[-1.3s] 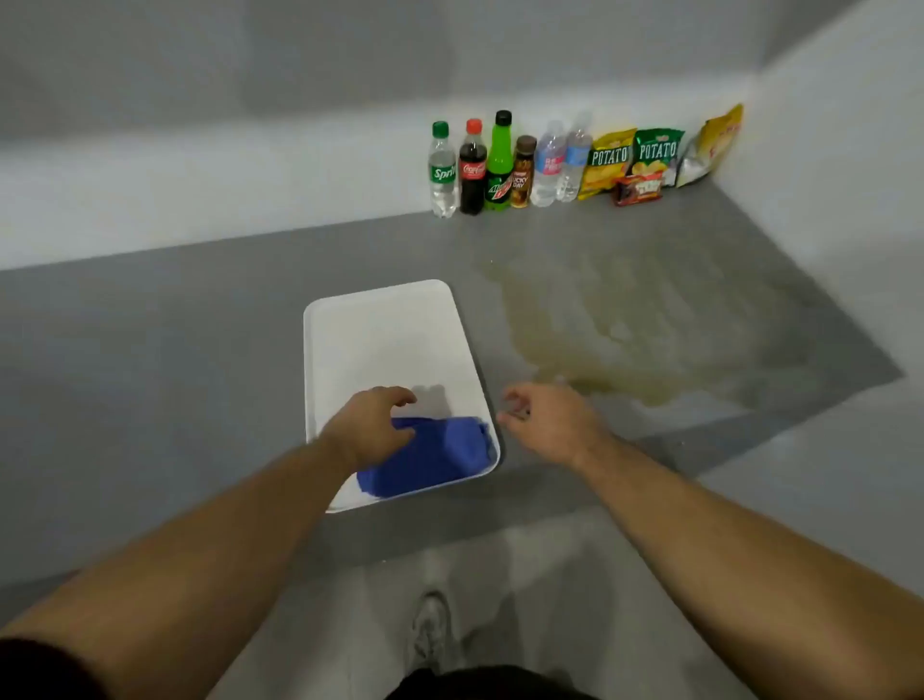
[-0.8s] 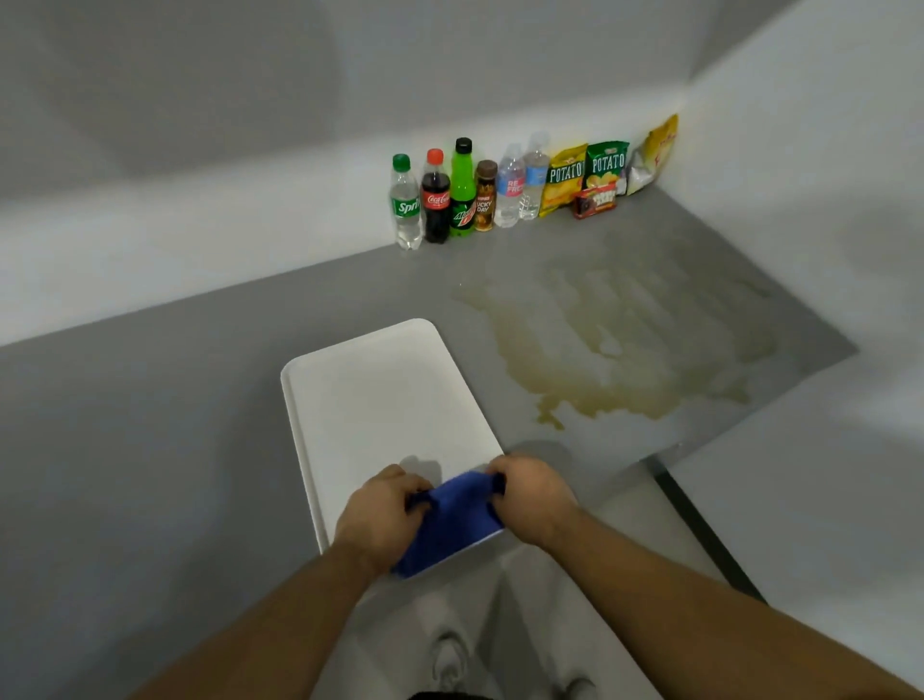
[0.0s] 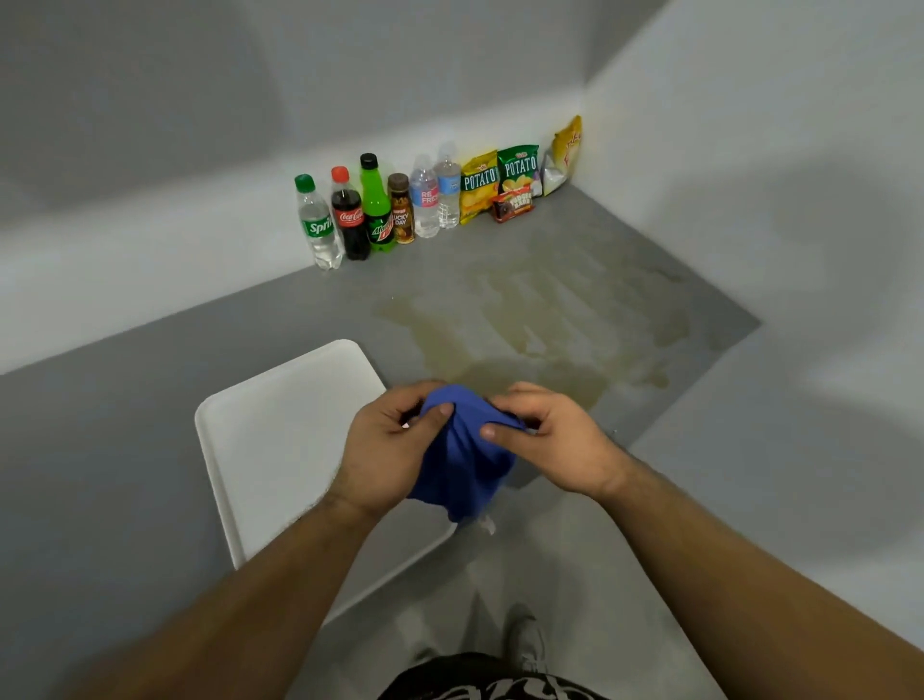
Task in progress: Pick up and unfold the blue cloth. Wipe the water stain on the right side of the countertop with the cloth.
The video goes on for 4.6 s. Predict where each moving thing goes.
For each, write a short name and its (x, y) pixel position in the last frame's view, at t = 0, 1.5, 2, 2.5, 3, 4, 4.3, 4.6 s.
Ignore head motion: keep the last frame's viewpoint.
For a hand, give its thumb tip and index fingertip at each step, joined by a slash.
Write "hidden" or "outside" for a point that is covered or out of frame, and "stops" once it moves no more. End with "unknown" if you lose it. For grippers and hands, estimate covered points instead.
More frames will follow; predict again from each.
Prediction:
blue cloth: (462, 455) (490, 453) (494, 448) (516, 435) (507, 435) (475, 408) (496, 398) (467, 388)
left hand: (442, 406)/(454, 392) (416, 431)/(405, 423) (398, 429)/(377, 396) (402, 428)/(379, 396) (401, 418)/(376, 392) (394, 384)/(384, 363) stops
right hand: (483, 429)/(476, 415) (487, 451)/(481, 438) (453, 466)/(448, 422) (474, 445)/(490, 399) (474, 452)/(474, 405) (436, 411)/(445, 375) (461, 395)/(473, 362) (432, 392)/(443, 359)

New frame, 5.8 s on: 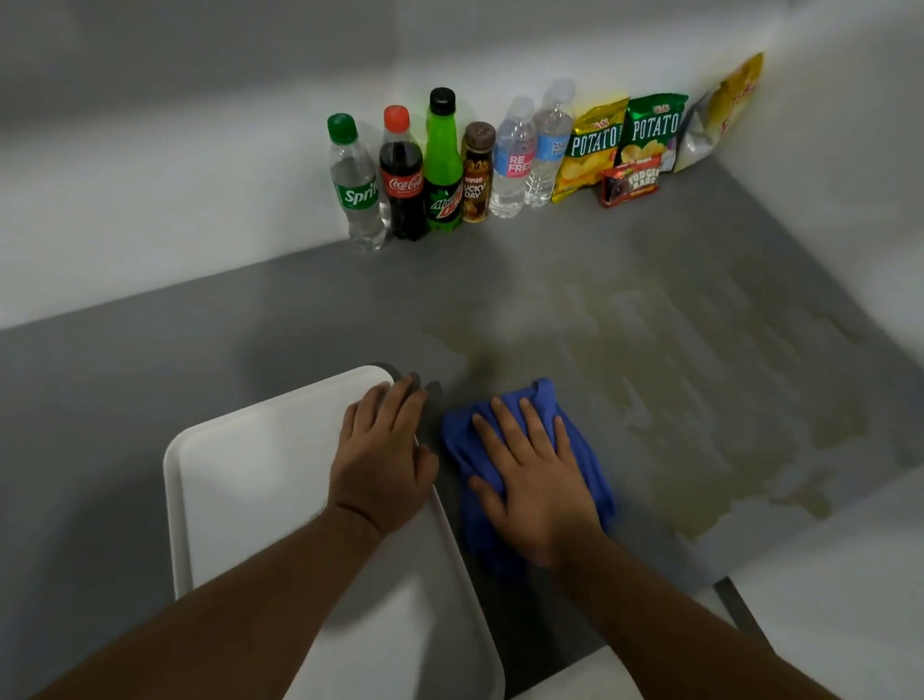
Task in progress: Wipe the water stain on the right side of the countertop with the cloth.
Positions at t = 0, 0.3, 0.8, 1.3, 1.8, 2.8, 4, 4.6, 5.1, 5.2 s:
blue cloth: (527, 472) (543, 441) (497, 441) (502, 435) (507, 420) (491, 384) (488, 334) (473, 323) (510, 354) (503, 351)
left hand: (419, 446)/(415, 395) (406, 405)/(402, 366) (406, 403)/(394, 365) (402, 395)/(394, 356) (399, 394)/(393, 359) (398, 387)/(380, 355) stops
right hand: (475, 471)/(482, 416) (491, 432)/(509, 378) (446, 444)/(448, 395) (449, 436)/(456, 389) (462, 423)/(462, 373) (448, 385)/(452, 339) (452, 329)/(448, 291) (434, 315)/(436, 277) (463, 344)/(478, 303) (453, 339)/(476, 299)

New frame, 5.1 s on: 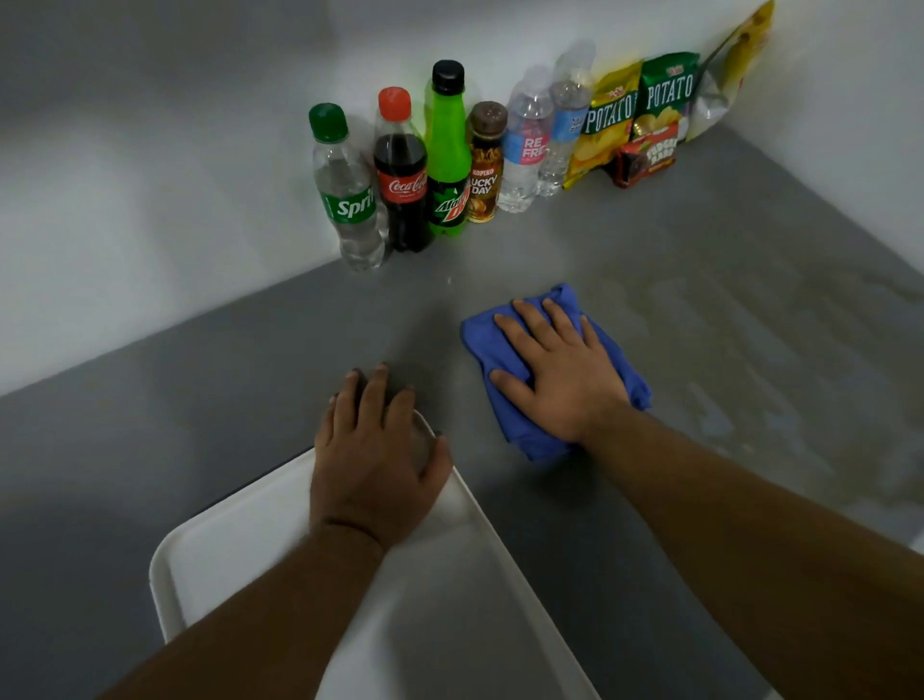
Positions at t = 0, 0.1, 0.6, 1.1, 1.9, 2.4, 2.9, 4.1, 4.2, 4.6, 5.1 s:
blue cloth: (553, 371) (543, 368) (593, 452) (635, 496) (734, 608) (763, 610) (767, 592) (825, 545) (827, 524) (830, 526) (820, 503)
left hand: (434, 438)/(402, 399) (434, 439)/(403, 399) (433, 434)/(402, 396) (439, 439)/(404, 399) (602, 502)/(603, 449) (625, 486)/(614, 439) (623, 486)/(610, 438) (627, 482)/(612, 435) (630, 468)/(614, 422) (632, 450)/(611, 406) (635, 451)/(613, 406)
right hand: (497, 367)/(503, 314) (484, 362)/(500, 310) (536, 441)/(541, 382) (576, 480)/(580, 417) (665, 597)/(664, 518) (704, 602)/(704, 524) (697, 584)/(704, 502) (767, 547)/(770, 466) (759, 504)/(768, 434) (771, 528)/(768, 454) (753, 510)/(734, 437)

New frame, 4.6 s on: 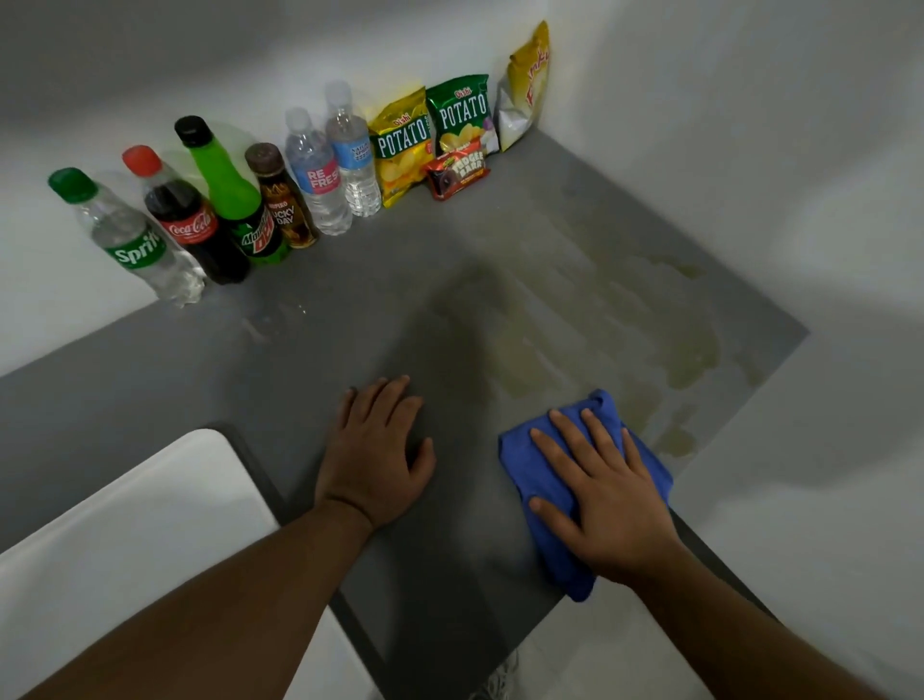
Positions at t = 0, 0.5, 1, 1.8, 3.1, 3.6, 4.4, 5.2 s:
blue cloth: (583, 485) (575, 466) (545, 448) (541, 385) (480, 356) (478, 341) (480, 360) (474, 298)
left hand: (423, 441)/(412, 403) (425, 442)/(411, 404) (423, 442)/(409, 404) (422, 430)/(411, 394) (371, 373)/(367, 351) (371, 373)/(370, 353) (370, 372)/(361, 339) (349, 330)/(339, 304)
right hand: (537, 493)/(541, 429) (520, 480)/(514, 418) (494, 468)/(488, 407) (487, 377)/(502, 330) (426, 357)/(438, 311) (423, 335)/(437, 291) (432, 379)/(429, 327) (421, 302)/(433, 259)

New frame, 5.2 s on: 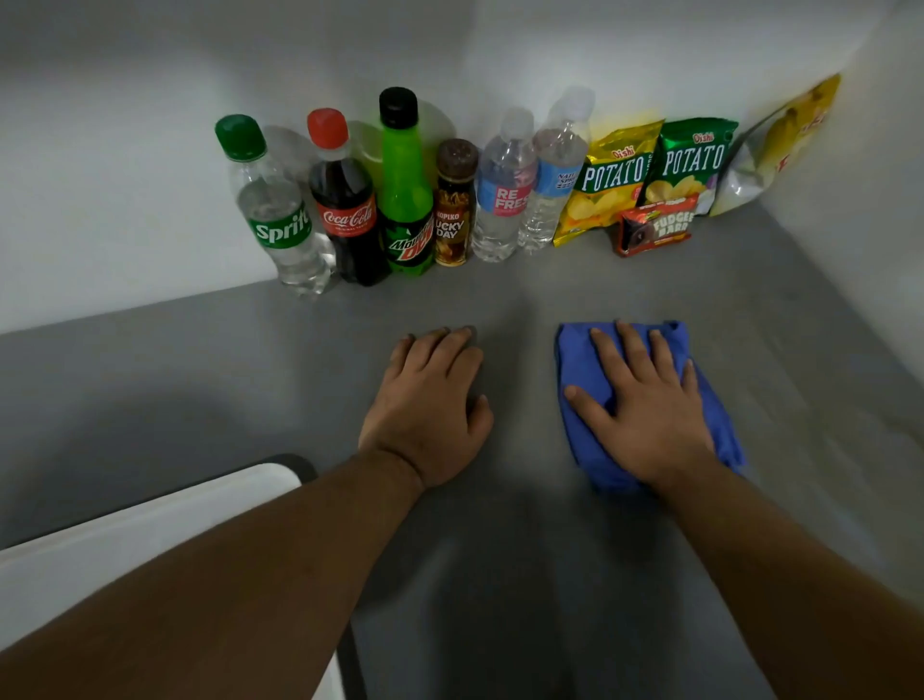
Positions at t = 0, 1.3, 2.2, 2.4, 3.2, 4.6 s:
blue cloth: (644, 403) (574, 361) (632, 435) (590, 437) (674, 679) (849, 698)
left hand: (480, 395)/(473, 352) (477, 396)/(469, 355) (484, 407)/(469, 356) (488, 408)/(471, 359) (490, 414)/(472, 377) (771, 567)/(737, 520)
right hand: (575, 385)/(599, 330) (519, 352)/(518, 303) (576, 431)/(569, 372) (529, 419)/(551, 363) (602, 679)/(604, 583) (780, 630)/(802, 564)

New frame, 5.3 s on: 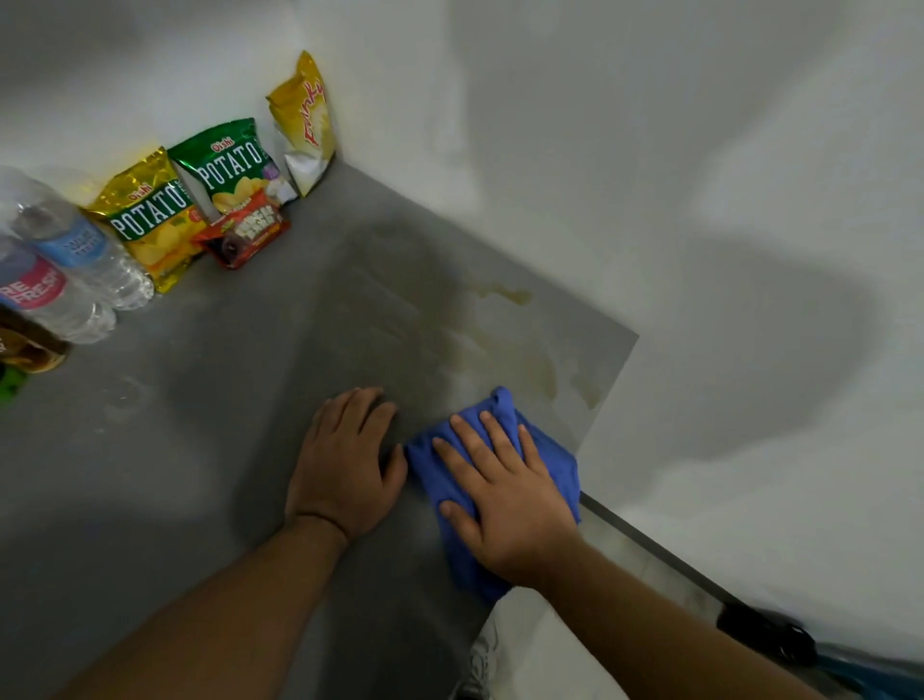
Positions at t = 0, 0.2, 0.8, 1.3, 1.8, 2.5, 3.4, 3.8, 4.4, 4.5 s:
blue cloth: (498, 488) (512, 470) (530, 438) (543, 431) (546, 426) (560, 378) (553, 374) (546, 352) (537, 384) (553, 388)
right hand: (444, 496)/(443, 436) (477, 485)/(471, 426) (491, 442)/(490, 390) (514, 441)/(507, 389) (521, 457)/(510, 398) (517, 384)/(519, 328) (512, 385)/(504, 334) (497, 352)/(502, 304) (487, 394)/(486, 338) (512, 406)/(503, 349)

